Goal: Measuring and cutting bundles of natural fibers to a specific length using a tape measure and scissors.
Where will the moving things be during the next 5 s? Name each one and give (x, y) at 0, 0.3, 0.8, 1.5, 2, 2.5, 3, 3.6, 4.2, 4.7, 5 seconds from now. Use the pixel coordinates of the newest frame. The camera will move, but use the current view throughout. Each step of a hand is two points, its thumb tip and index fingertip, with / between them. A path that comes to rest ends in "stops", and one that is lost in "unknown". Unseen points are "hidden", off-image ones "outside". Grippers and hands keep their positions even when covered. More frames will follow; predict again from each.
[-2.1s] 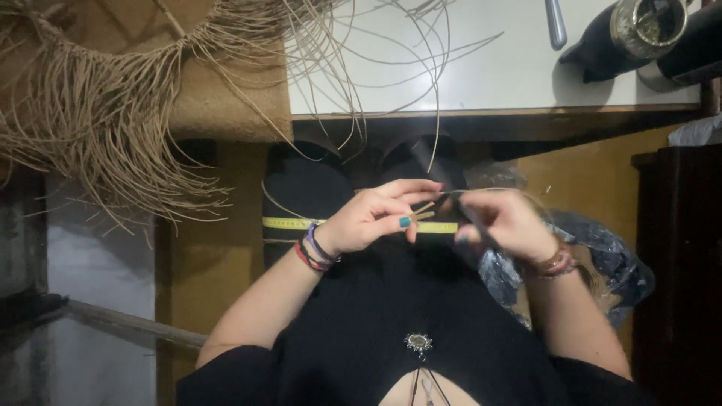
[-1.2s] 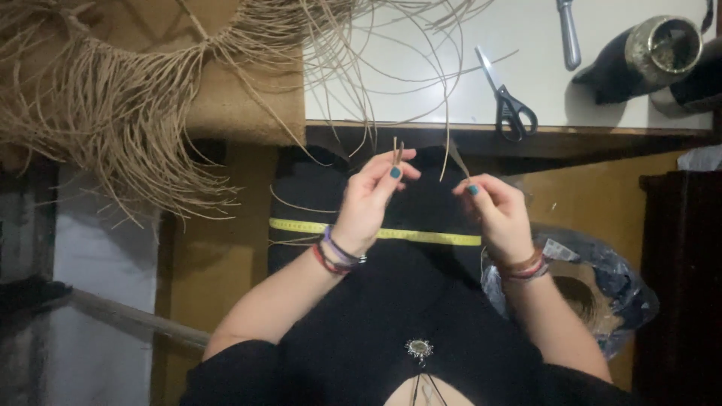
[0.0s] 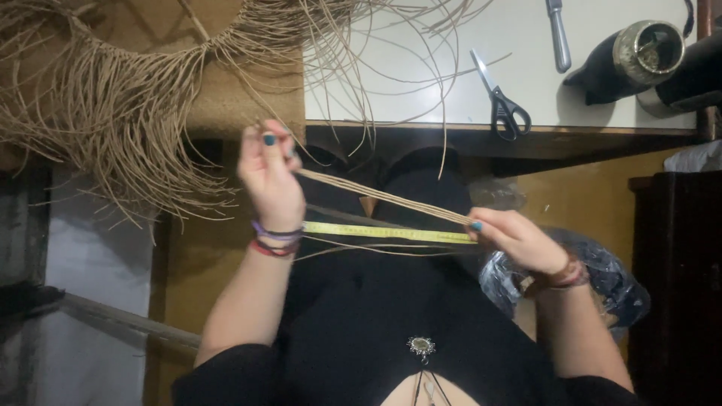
black-handled scissors: (496, 96) (496, 96) (496, 96) (496, 96) (496, 96) (496, 96) (496, 96) (533, 116) (460, 218) (461, 223) (460, 206)
bundle of tan fiber strands: (384, 196) (377, 215) (423, 223) (427, 230) (411, 199) (404, 210) (399, 202) (391, 192) (393, 213) (407, 227) (406, 213)
left hand: (265, 128)/(285, 131) (228, 145)/(233, 139) (403, 228)/(409, 225) (439, 245)/(445, 183) (337, 196)/(332, 199) (344, 224)/(345, 171) (426, 200)/(423, 208) (405, 186)/(404, 200) (408, 208)/(407, 211) (426, 228)/(426, 252) (430, 209)/(431, 234)
right hand: (478, 224)/(468, 231) (508, 226)/(508, 241) (454, 227)/(456, 234) (437, 229)/(428, 221) (523, 219)/(522, 223) (500, 219)/(499, 220) (503, 132)/(508, 117) (525, 144)/(535, 123) (448, 258)/(440, 229) (471, 260)/(455, 257) (469, 235)/(463, 243)

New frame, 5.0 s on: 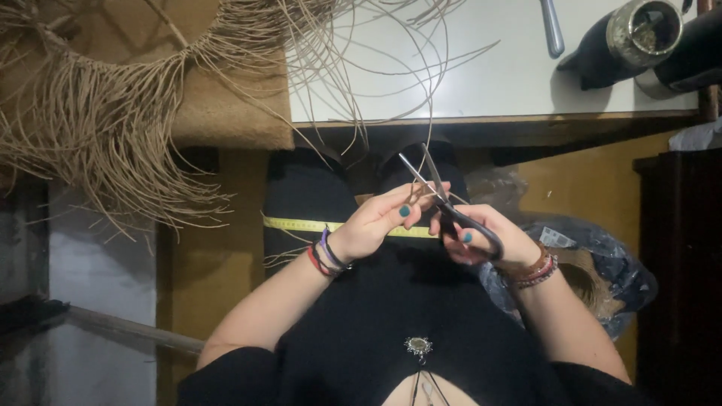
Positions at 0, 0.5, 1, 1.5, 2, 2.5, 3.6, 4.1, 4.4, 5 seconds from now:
black-handled scissors: (444, 204) (483, 77) stops
yellow tape measure: (327, 227) (327, 227) (327, 227) (327, 227) (327, 227) (327, 227) (327, 227) (366, 216) (392, 214) (368, 220)
bundle of tan fiber strands: (393, 212) (388, 204) (380, 180) (391, 177) (411, 179) (380, 190) (383, 211) (384, 212) (399, 219) (387, 222)
left hand: (417, 206)/(420, 232) (404, 199)/(403, 224) (385, 177)/(413, 156) (397, 167)/(422, 175) (415, 175)/(430, 200) (309, 124)/(328, 132) (318, 214)/(332, 212) (372, 245)/(369, 178) (390, 225)/(384, 218) (365, 237)/(362, 182)
right hand: (457, 232)/(453, 238) (495, 101)/(503, 85) (456, 187)/(440, 204) (415, 197)/(406, 194) (419, 195)/(415, 198) (409, 211)/(414, 236) (476, 214)/(466, 217) (446, 221)/(450, 221) (460, 225)/(454, 218) (437, 224)/(436, 222)

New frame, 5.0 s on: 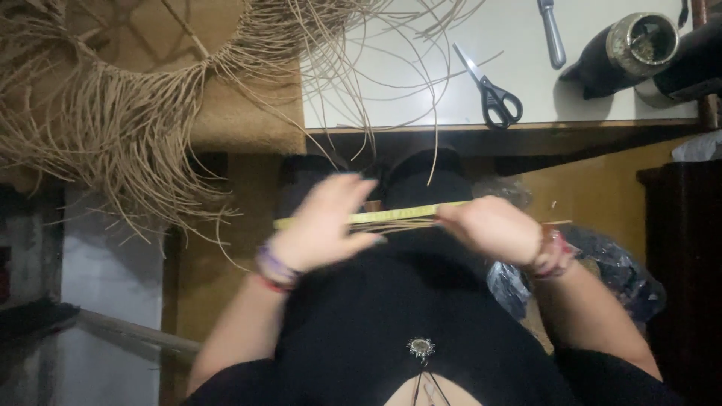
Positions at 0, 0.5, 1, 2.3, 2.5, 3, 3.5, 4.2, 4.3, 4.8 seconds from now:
black-handled scissors: (486, 87) (486, 87) (486, 87) (463, 213) (456, 211) (456, 200) (492, 82) stops
yellow tape measure: (381, 215) (409, 201) (362, 207) stops
bundle of tan fiber strands: (395, 224) (403, 213) (404, 208) (394, 210) (394, 214) (399, 221) (392, 222) (403, 185) (407, 183) (421, 182)
left hand: (374, 238)/(372, 184) (390, 217)/(391, 218) (427, 201)/(428, 208) (411, 201)/(418, 204) (417, 209)/(422, 207) (432, 215)/(436, 231) (422, 220)/(426, 236) (408, 169)/(423, 161) (410, 169)/(424, 155) (423, 176)/(436, 181)
right hand: (444, 227)/(443, 225) (482, 206)/(478, 208) (463, 172)/(456, 165) (463, 251)/(443, 230) (451, 250)/(437, 224) (451, 231)/(446, 231) (503, 109)/(508, 88) (439, 190)/(430, 193) (429, 192)/(421, 196) (423, 194)/(416, 177)

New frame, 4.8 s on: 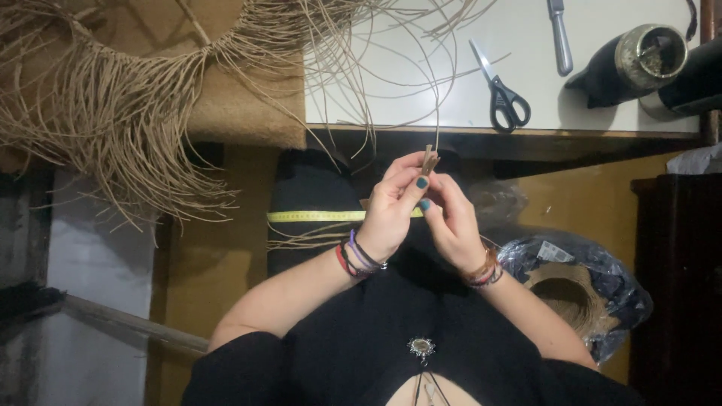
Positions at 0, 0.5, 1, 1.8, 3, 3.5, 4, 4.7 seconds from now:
black-handled scissors: (498, 86) (498, 86) (498, 86) (498, 86) (498, 86) (498, 86) (502, 96) (478, 209)
bundle of tan fiber strands: (423, 183) (381, 199) (385, 243) (382, 200) (393, 198) (397, 218) (392, 193) (396, 203)
left hand: (426, 177)/(439, 183) (267, 128)/(281, 129) (313, 177)/(276, 134) (249, 188)/(243, 195) (287, 196)/(276, 198) (445, 213)/(443, 201) (414, 190)/(416, 190) (414, 199)/(409, 218)
right hand: (425, 195)/(418, 178) (446, 222)/(444, 242) (449, 236)/(436, 231) (525, 225)/(531, 236) (521, 213)/(519, 218) (447, 201)/(465, 209) (506, 139)/(518, 103) (471, 247)/(457, 226)

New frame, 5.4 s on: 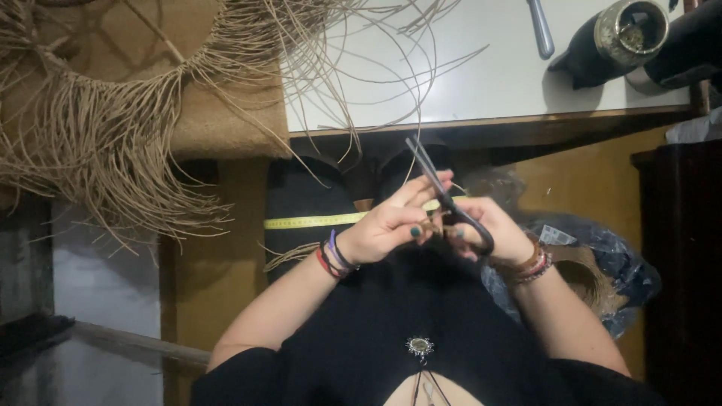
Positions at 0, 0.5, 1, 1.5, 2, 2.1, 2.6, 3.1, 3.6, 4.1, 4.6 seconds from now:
black-handled scissors: (446, 200) (523, 77) stops
yellow tape measure: (352, 218) (352, 218) (352, 218) (352, 218) (352, 218) (352, 218) (352, 218) (352, 218) (352, 218) (365, 201) (413, 284)
bundle of tan fiber strands: (384, 233) (382, 228) (390, 191) (413, 167) (424, 197) (450, 173) (320, 182) outside (331, 45) stops
single tan fiber cord: hidden (496, 209) hidden hidden hidden hidden hidden (411, 55) (407, 82) (420, 170) (398, 240)
left hand: (423, 232)/(425, 245) (414, 218)/(414, 233) (397, 182)/(403, 197) (326, 217)/(336, 230) (340, 130)/(364, 110) (376, 201)/(366, 147) (287, 138)/(297, 156) outside (346, 119)/(361, 116) (323, 225)/(319, 218) (399, 276)/(409, 273)
right hand: (443, 230)/(438, 227) (531, 108)/(537, 95) (469, 182)/(448, 168) (512, 135)/(497, 145) (374, 201)/(381, 217) (408, 161)/(404, 177) (484, 24)/(450, 39) (411, 45)/(413, 54) (406, 100)/(433, 77) (447, 176)/(436, 187) (418, 235)/(410, 249)

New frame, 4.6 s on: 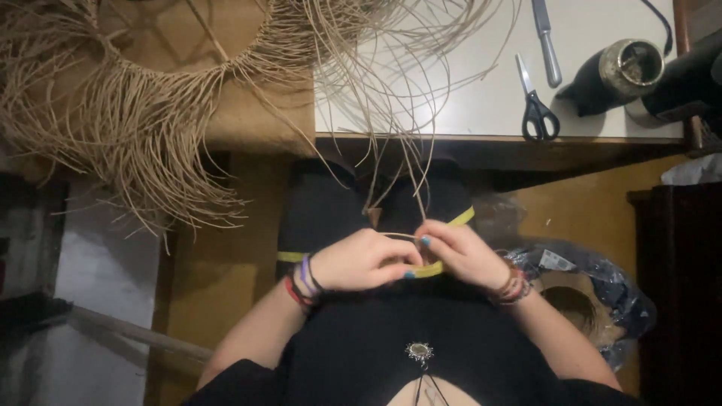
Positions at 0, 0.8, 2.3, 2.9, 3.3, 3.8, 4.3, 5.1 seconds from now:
yellow tape measure: (423, 271) (405, 256) (414, 229) (421, 206) (419, 210) (419, 210) (398, 204) (389, 242)
single tan fiber cord: (408, 236) (424, 216) (441, 193) (437, 194) (417, 207) (418, 208) (397, 194) (388, 233)
left hand: (408, 269)/(418, 268) (408, 258)/(416, 258) (385, 228)/(392, 226) (403, 206)/(409, 186) (410, 209)/(412, 191) (407, 205)/(413, 193) (346, 175)/(353, 166) (381, 233)/(380, 231)
right hand: (426, 236)/(417, 250) (448, 222)/(435, 219) (461, 209)/(449, 210) (456, 203)/(447, 214) (427, 215)/(424, 220) (424, 215)/(419, 218) (449, 214)/(438, 209) (389, 230)/(388, 234)

